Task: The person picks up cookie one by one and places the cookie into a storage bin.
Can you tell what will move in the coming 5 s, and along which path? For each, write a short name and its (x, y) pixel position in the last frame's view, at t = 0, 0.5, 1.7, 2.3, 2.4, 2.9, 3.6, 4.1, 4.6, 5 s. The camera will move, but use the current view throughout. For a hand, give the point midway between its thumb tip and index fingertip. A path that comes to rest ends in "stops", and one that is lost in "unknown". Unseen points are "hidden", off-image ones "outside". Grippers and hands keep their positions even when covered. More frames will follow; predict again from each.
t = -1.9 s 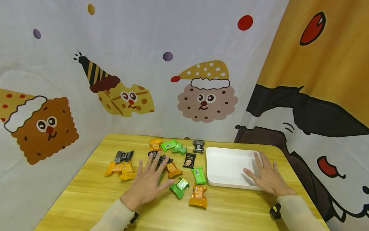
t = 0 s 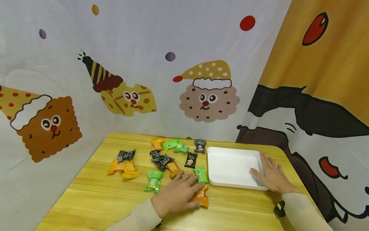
orange cookie packet: (201, 196) (201, 196) (203, 200) (206, 202) (206, 203) (208, 204) (212, 196) (219, 177) (229, 166) (235, 163)
left hand: (205, 195) (207, 199) (206, 202) (210, 206) (211, 209) (211, 210) (216, 201) (223, 181) (232, 170) (236, 168)

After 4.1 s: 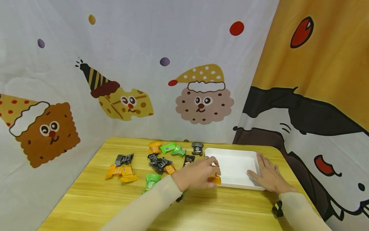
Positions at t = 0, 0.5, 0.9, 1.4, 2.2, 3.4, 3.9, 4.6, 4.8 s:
orange cookie packet: (215, 178) (226, 166) (231, 164) (229, 167) (224, 167) stops
left hand: (220, 182) (229, 170) (233, 168) (231, 172) (224, 163) (205, 174) (205, 179) stops

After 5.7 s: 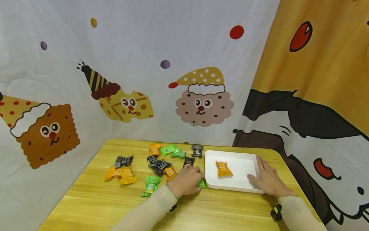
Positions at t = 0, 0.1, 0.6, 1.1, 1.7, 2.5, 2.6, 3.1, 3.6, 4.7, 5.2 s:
flat light green cookie packet: (201, 182) (201, 182) (200, 180) (200, 176) (201, 173) (210, 171) (211, 171) (220, 173) (229, 175) (239, 178) (243, 179)
left hand: (205, 184) (204, 183) (203, 181) (201, 177) (203, 172) (213, 170) (214, 171) (222, 174) (230, 174) (241, 179) (247, 180)

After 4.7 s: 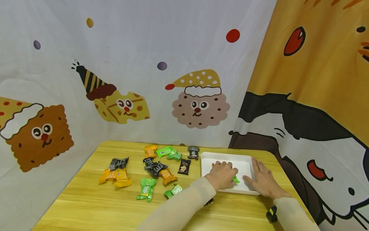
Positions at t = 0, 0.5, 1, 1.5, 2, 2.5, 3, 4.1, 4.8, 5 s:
left hand: (237, 180) (242, 181) (241, 183) (232, 185) (216, 182) (196, 177) (185, 181) (180, 191) (180, 194) (182, 194)

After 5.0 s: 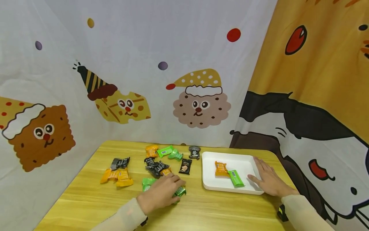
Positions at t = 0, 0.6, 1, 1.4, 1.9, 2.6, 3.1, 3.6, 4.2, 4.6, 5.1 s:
crinkled green cookie packet: (180, 192) (182, 193) (182, 192) (182, 191) (182, 192) (183, 191) (190, 185) (198, 175) (210, 170) (212, 168) (213, 166)
left hand: (183, 194) (186, 196) (185, 195) (185, 195) (186, 195) (184, 193) (192, 186) (201, 177) (212, 170) (214, 169) (215, 167)

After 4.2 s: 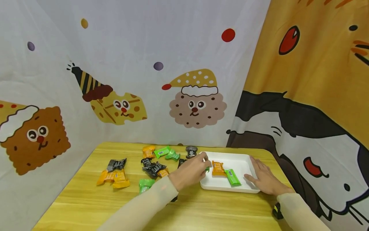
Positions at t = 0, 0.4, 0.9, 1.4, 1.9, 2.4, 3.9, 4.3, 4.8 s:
crinkled green cookie packet: (206, 169) (208, 167) (210, 166) (212, 165) (213, 166) (213, 168) (207, 166) stops
left hand: (209, 170) (210, 168) (212, 166) (214, 165) (216, 167) (215, 166) (188, 165) (187, 168) (187, 168)

